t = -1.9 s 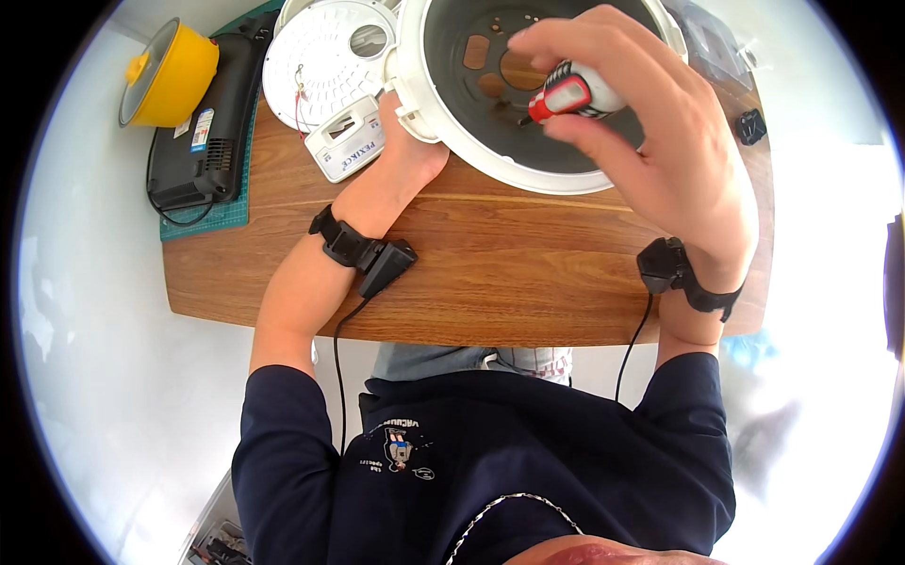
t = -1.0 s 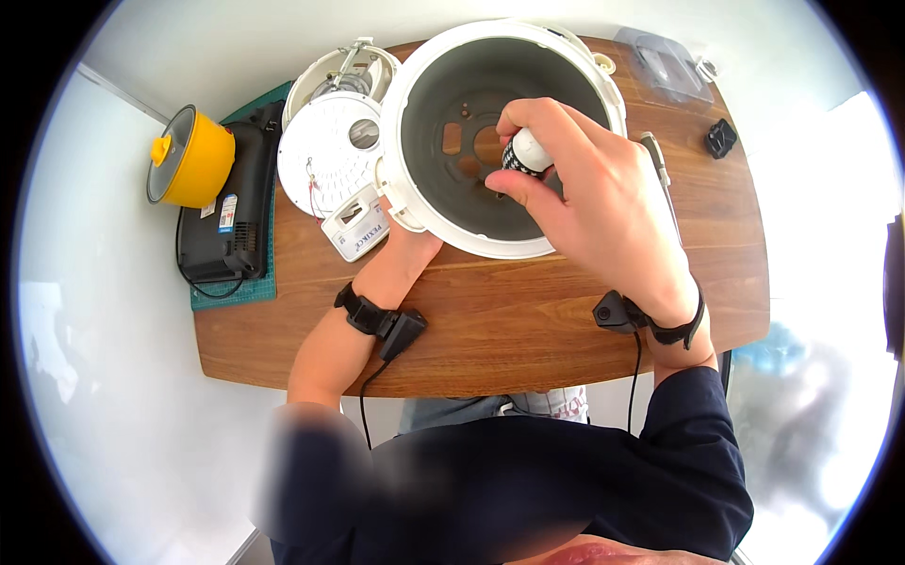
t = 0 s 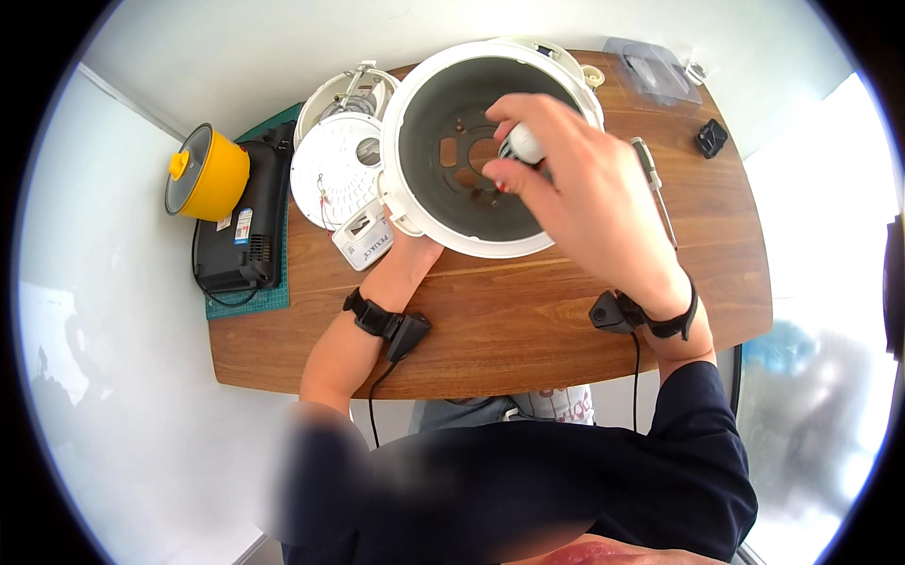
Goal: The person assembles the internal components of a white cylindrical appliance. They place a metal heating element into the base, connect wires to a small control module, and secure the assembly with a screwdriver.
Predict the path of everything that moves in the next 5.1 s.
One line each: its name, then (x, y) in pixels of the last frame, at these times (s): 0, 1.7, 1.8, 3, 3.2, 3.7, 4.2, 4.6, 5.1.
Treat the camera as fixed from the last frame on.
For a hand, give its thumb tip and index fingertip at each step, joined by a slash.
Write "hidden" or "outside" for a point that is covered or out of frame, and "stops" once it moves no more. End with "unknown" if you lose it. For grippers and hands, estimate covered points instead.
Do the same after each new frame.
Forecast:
white cylindrical rice cooker body: (489, 147) (505, 182) (505, 182) (495, 139) (488, 149) (472, 126) (482, 130) (464, 144) (475, 175)
screwdriver with stars-and-stripes handle: (518, 153) hidden hidden (632, 166) stops
left hand: (410, 157)/(432, 131) (485, 309)/(460, 308) (487, 309)/(462, 307) (495, 241)/(444, 199) (434, 205)/(396, 172) (323, 112)/(376, 101) (351, 96)/(407, 90) (323, 108)/(377, 97) (361, 220)/(369, 181)
right hand: (497, 165)/(511, 118) (577, 76)/(570, 100) (576, 76)/(569, 100) (581, 70)/(567, 82) (576, 70)/(563, 80) (620, 74)/(579, 48) (574, 76)/(576, 77) (588, 60)/(556, 73) (603, 88)/(562, 99)

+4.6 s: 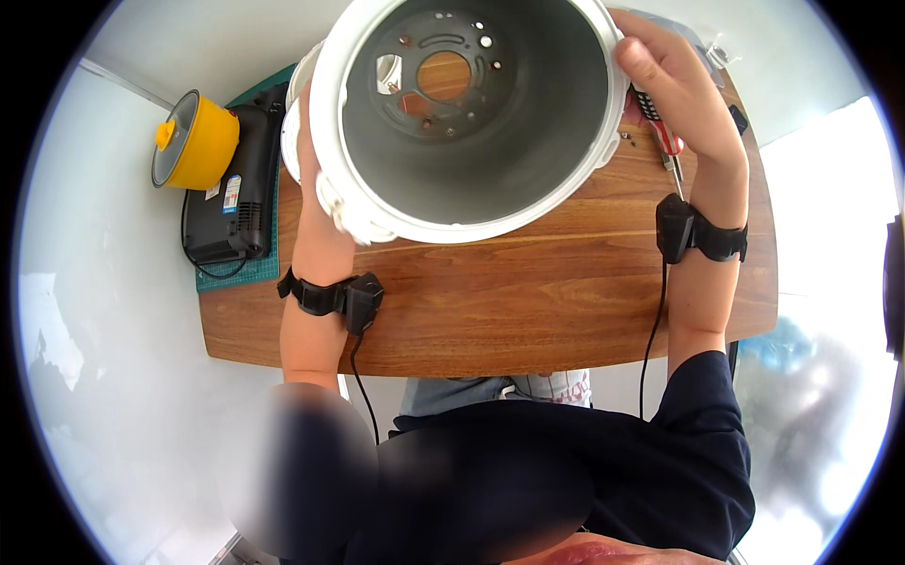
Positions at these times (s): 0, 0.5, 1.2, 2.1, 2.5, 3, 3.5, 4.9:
white cylindrical rice cooker body: (470, 102) (482, 138) (495, 124) (475, 108) (476, 106) (464, 96) stops
round metal heating plate with lever arm: (343, 62) (343, 62) (343, 62) (343, 62) (343, 62) (343, 62) (350, 53) outside
left hand: (311, 63)/(372, 50) (343, 187)/(358, 142) (435, 192)/(398, 144) (346, 116)/(341, 57) (330, 122)/(326, 81) (322, 67)/(319, 51) (364, 58)/(340, 59) outside
right hand: (619, 19)/(578, 33) (630, 54)/(580, 64) (609, 120)/(588, 107) (568, 121)/(553, 93) (568, 125)/(554, 91) (579, 75)/(574, 61) (581, 66)/(577, 51) (593, 25)/(585, 11)

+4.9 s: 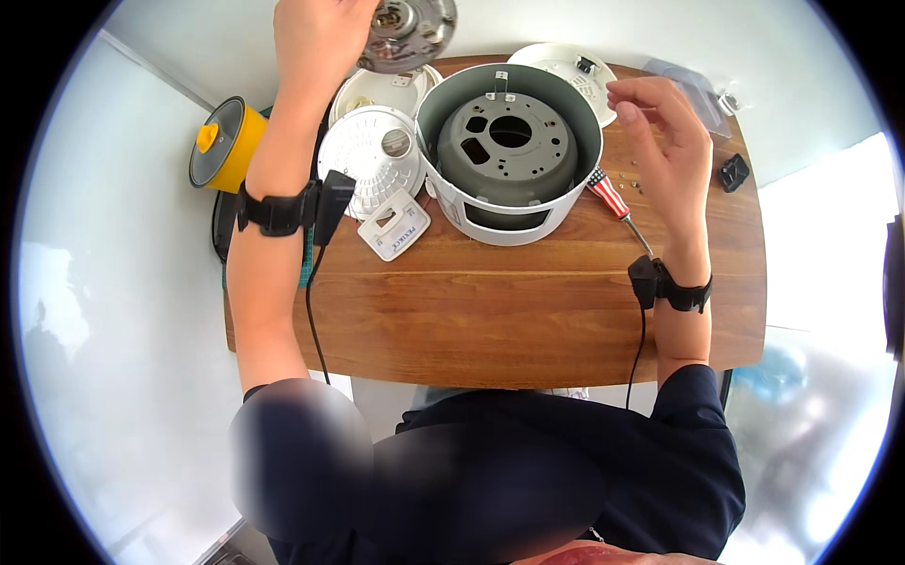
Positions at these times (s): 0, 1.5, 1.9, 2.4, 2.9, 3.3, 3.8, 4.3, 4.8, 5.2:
white cylindrical rice cooker body: (509, 151) (509, 151) (504, 150) (510, 157) (523, 165) (505, 172) (491, 159) (447, 102) (493, 133) (519, 143)
round metal heating plate with lever arm: (404, 28) (628, 156) (655, 157) (697, 149) (711, 182) (694, 193) (699, 203) (692, 170) (601, 143) (577, 133)
left hand: outside (574, 215)/(574, 158) (565, 207)/(584, 150) (580, 208)/(566, 200) (539, 224)/(535, 216) (502, 252)/(517, 233) (513, 223)/(496, 209) (324, 128)/(350, 108) (391, 143)/(418, 118) (418, 152)/(440, 130)
right hand: (619, 104)/(613, 87) (691, 164)/(662, 137) (703, 184)/(677, 150) (731, 186)/(718, 148) (736, 207)/(727, 179) (719, 218)/(710, 192) (725, 229)/(713, 205) (719, 202)/(703, 173) (642, 160)/(632, 136) (600, 137)/(599, 126)

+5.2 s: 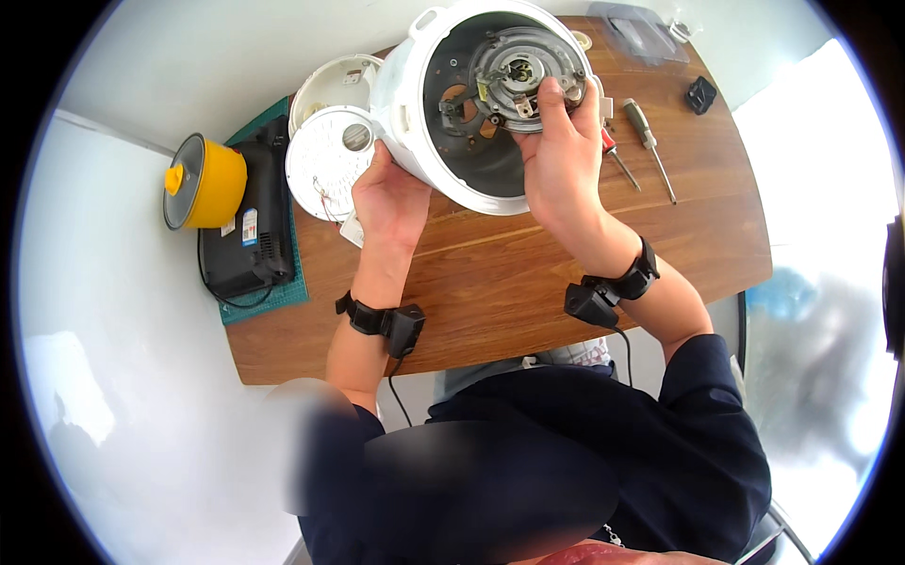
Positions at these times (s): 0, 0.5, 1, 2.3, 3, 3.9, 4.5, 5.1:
round metal heating plate with lever arm: (529, 79) (521, 77) (519, 75) (478, 78) (462, 79) (469, 95) (456, 91) (456, 91)
left hand: (379, 139)/(396, 113) (392, 141)/(414, 117) (399, 144)/(417, 117) (404, 154)/(424, 128) (409, 153)/(431, 127) stops
right hand: (553, 79)/(551, 69) (531, 77)/(544, 53) (528, 77)/(536, 43) (493, 83)/(473, 49) (492, 75)/(445, 59) (516, 84)/(446, 75) (492, 87)/(436, 70) (497, 83)/(436, 67)

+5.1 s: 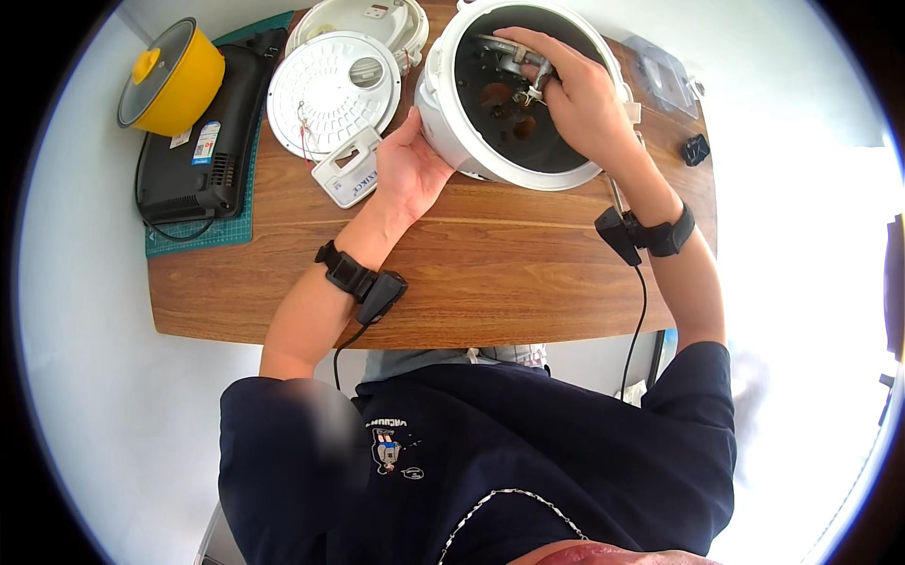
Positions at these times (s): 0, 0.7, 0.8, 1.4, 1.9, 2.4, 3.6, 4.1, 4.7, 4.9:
white cylindrical rice cooker body: (520, 93) (529, 97) (531, 96) (529, 95) (527, 100) (531, 114) (533, 121) (536, 128) stops
round metal heating plate with lever arm: (512, 62) (520, 63) (517, 73) (498, 104) (500, 112) (521, 109) (529, 120) stops
left hand: (413, 108)/(448, 90) (426, 121)/(460, 103) (427, 122)/(462, 104) (429, 125)/(465, 106) (426, 126)/(464, 107) (430, 133)/(466, 115) (438, 137)/(472, 121) (433, 131)/(468, 114) (438, 136)/(475, 122) (431, 133)/(465, 115)
right hand: (553, 72)/(506, 31) (560, 79)/(506, 38) (556, 82)/(502, 48) (525, 119)/(481, 84) (529, 155)/(473, 85) (549, 148)/(488, 75) (582, 130)/(487, 99) (566, 123)/(491, 106) (580, 141)/(494, 97) (585, 145)/(504, 87)

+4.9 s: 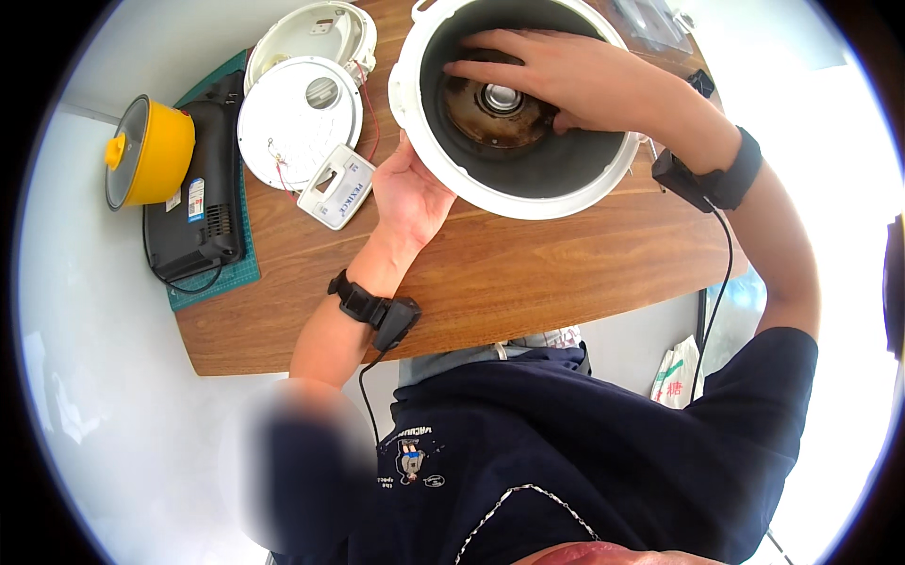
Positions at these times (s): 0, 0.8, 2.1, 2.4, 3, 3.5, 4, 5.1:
white cylindrical rice cooker body: (516, 102) (485, 75) (504, 78) (503, 78) (506, 86) (507, 89) (511, 88) (519, 88)
round metal heating plate with lever arm: (499, 102) (505, 77) (503, 68) (499, 67) (497, 72) (494, 70) (508, 70) (518, 76)
left hand: (402, 134)/(432, 107) (371, 104)/(398, 71) (549, 157)/(561, 127) (547, 156)/(559, 129) (542, 159)/(546, 128) (533, 150)/(535, 121) (538, 153)/(549, 130) (558, 168)/(564, 152)
right hand: (569, 109)/(456, 71) (507, 104)/(485, 17) (507, 175)/(520, 114) (512, 177)/(524, 116) (514, 173)/(527, 114) (514, 169)/(526, 114) (519, 170)/(529, 116) (516, 173)/(524, 123)

